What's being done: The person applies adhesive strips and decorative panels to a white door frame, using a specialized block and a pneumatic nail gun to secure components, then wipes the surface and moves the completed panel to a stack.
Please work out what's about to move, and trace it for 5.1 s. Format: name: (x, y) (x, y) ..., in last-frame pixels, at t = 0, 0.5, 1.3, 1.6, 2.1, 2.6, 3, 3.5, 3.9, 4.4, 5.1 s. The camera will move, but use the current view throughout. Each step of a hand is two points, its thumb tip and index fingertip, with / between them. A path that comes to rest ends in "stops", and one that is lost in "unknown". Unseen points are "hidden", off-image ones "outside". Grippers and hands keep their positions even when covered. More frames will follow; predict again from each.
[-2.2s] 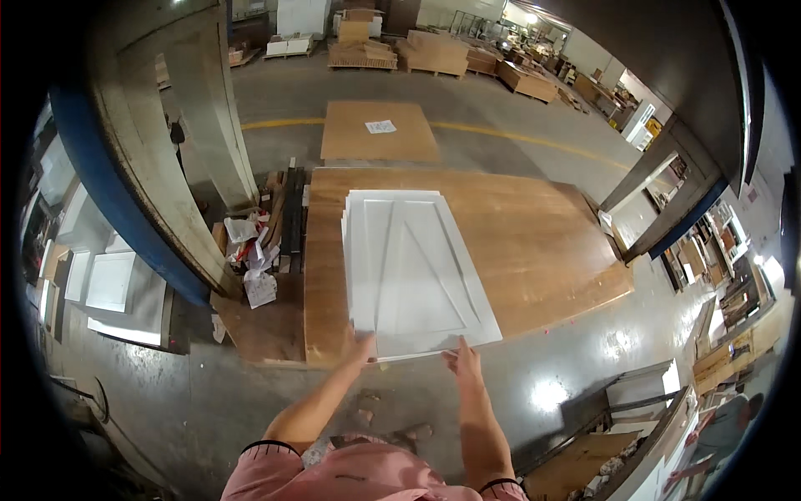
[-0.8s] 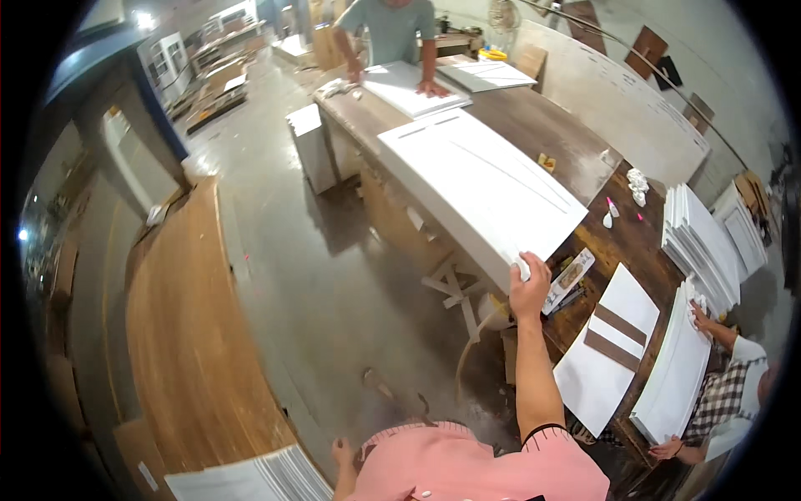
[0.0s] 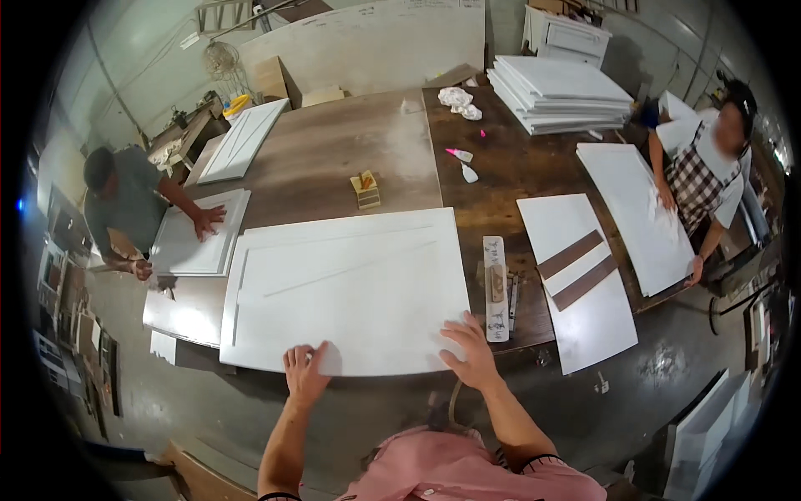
white door panel: (344, 293) (281, 265) (350, 306) stops
clear template with wooden handle: (496, 287) (496, 287) (496, 287) (500, 285) (437, 314) (442, 293) stops
brown-backed strip: (569, 254) (569, 254) (569, 254) (569, 254) (569, 254) (569, 254) (569, 254) (566, 262) (566, 260) (556, 263) (599, 281)
brown-backed strip: (586, 283) (586, 283) (586, 283) (586, 283) (586, 283) (586, 283) (579, 287) (558, 295) (559, 294) (556, 298) (588, 304)
left hand: (327, 369)/(323, 346) (208, 281)/(156, 256) (232, 305)/(228, 300) (295, 318)/(287, 297) (385, 363)/(377, 329) (352, 341)/(340, 319) (340, 332)/(330, 318) (458, 344)/(457, 331) (551, 349)/(546, 338) (540, 345)/(534, 336) (562, 353)/(554, 345)
right hand: (443, 353)/(445, 332) (508, 268)/(492, 245) (475, 285)/(484, 280) (504, 285)/(510, 274) (432, 312)/(440, 294) (524, 297)/(523, 282) (603, 268)/(611, 259) (590, 305)/(602, 290) (592, 302)/(604, 284) (577, 278)/(578, 268) (610, 300)/(618, 284)

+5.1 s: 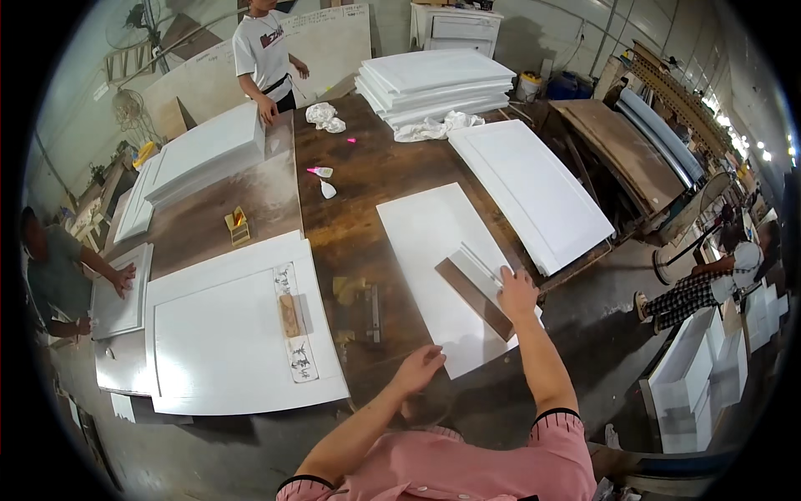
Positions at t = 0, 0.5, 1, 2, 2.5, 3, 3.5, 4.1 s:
clear template with wooden handle: (292, 316) (292, 316) (292, 316) (288, 310) (284, 317) (282, 315) (271, 318) (271, 318)
brown-backed strip: (479, 272) (377, 350) (249, 359) (269, 337) (261, 324) (254, 323) (253, 330) (244, 327)
left hand: (445, 357)/(440, 348) (371, 347)/(377, 325) (257, 361)/(255, 341) (287, 325)/(270, 312) (291, 345)/(280, 322) (292, 373)/(281, 333) (284, 329)/(274, 286) (287, 322)/(265, 283)
right hand: (502, 288)/(508, 270) (405, 328)/(370, 370) (311, 357)/(298, 379) (296, 319)/(292, 308) (292, 320)/(297, 299) (301, 305)/(308, 291) (334, 298)/(341, 285) (368, 291)/(383, 258)

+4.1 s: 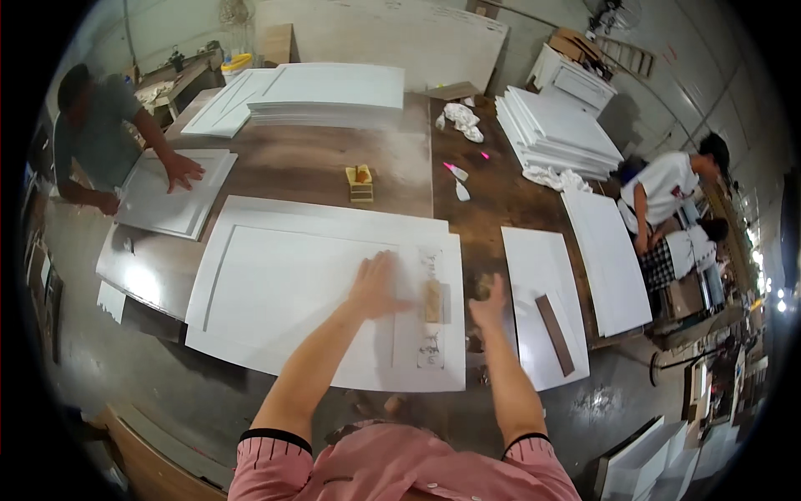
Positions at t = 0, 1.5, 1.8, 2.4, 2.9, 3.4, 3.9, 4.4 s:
white door panel: (325, 293) (325, 293) (325, 293) (325, 293) (325, 293) (325, 293) (327, 294) (365, 229)
clear template with wooden handle: (433, 302) (433, 302) (433, 302) (433, 302) (441, 302) (500, 279) (483, 272) hidden
yellow pneumatic nail gun: (484, 296) (470, 317) (453, 360) (488, 331) (492, 301) hidden hidden hidden
left hand: (421, 303)/(408, 256) (410, 353)/(401, 304) (410, 367)/(403, 317) (408, 364)/(401, 317) (407, 364)/(401, 321) (398, 391)/(397, 351) (323, 334)/(323, 317) (303, 303)/(324, 296)
right hand: (489, 301)/(512, 278) (461, 328)/(449, 294) (445, 379)/(434, 345) (474, 340)/(478, 310) (436, 313)/(445, 287) (493, 281)/(502, 261) (475, 315)/(479, 293) (506, 286)/(504, 262)

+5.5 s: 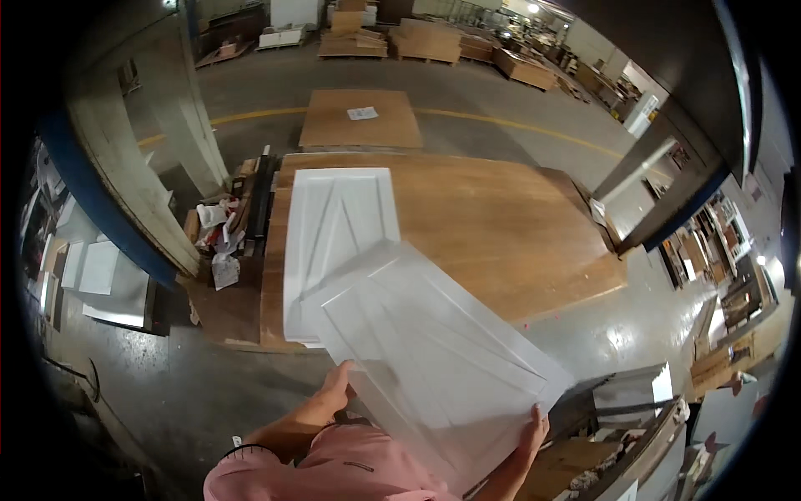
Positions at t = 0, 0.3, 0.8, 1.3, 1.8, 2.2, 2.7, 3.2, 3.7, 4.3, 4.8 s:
white door panel: (432, 363) (382, 283) (338, 243) stops
left hand: (351, 357)/(360, 360) (335, 304)/(339, 307) (284, 286)/(271, 267) (295, 301)/(277, 281) (301, 322)/(278, 300) (298, 336)/(295, 306) (287, 336)/(286, 310) (295, 313)/(292, 328) (294, 322)/(296, 326) (315, 383)/(319, 376) (373, 393)/(387, 377)
right hand: (536, 406)/(534, 399) (466, 334)/(466, 334) (363, 338)/(365, 345) (368, 382)/(372, 386) (407, 403)/(406, 402) (417, 441)/(416, 442) (417, 442)/(417, 441) (414, 432)/(416, 428) (382, 419)/(380, 421) (303, 362)/(301, 368) (401, 369)/(377, 359)

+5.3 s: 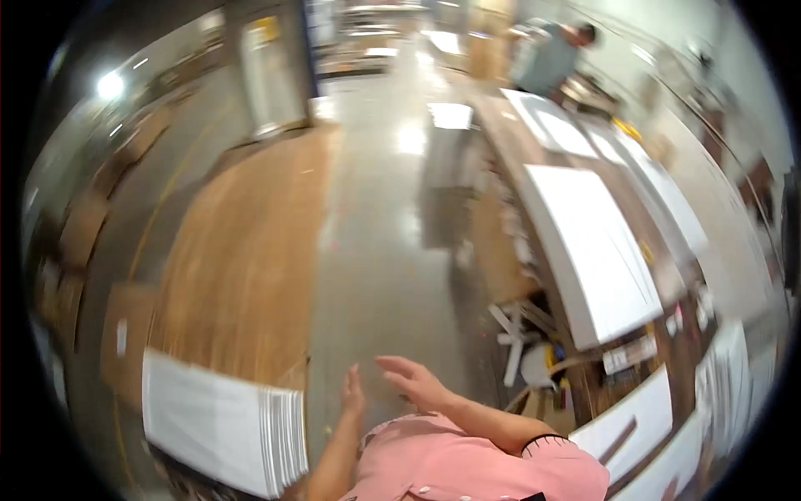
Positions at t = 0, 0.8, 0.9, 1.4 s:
white door panel: (595, 250) (617, 202) (620, 209) (696, 182)
left hand: (370, 375)/(362, 363) (537, 243)/(558, 227) (540, 232)/(562, 227) (620, 156)/(624, 125)
right hand: (395, 369)/(388, 357) (542, 307)/(568, 304) (530, 312)/(553, 306) (672, 311)/(676, 319)

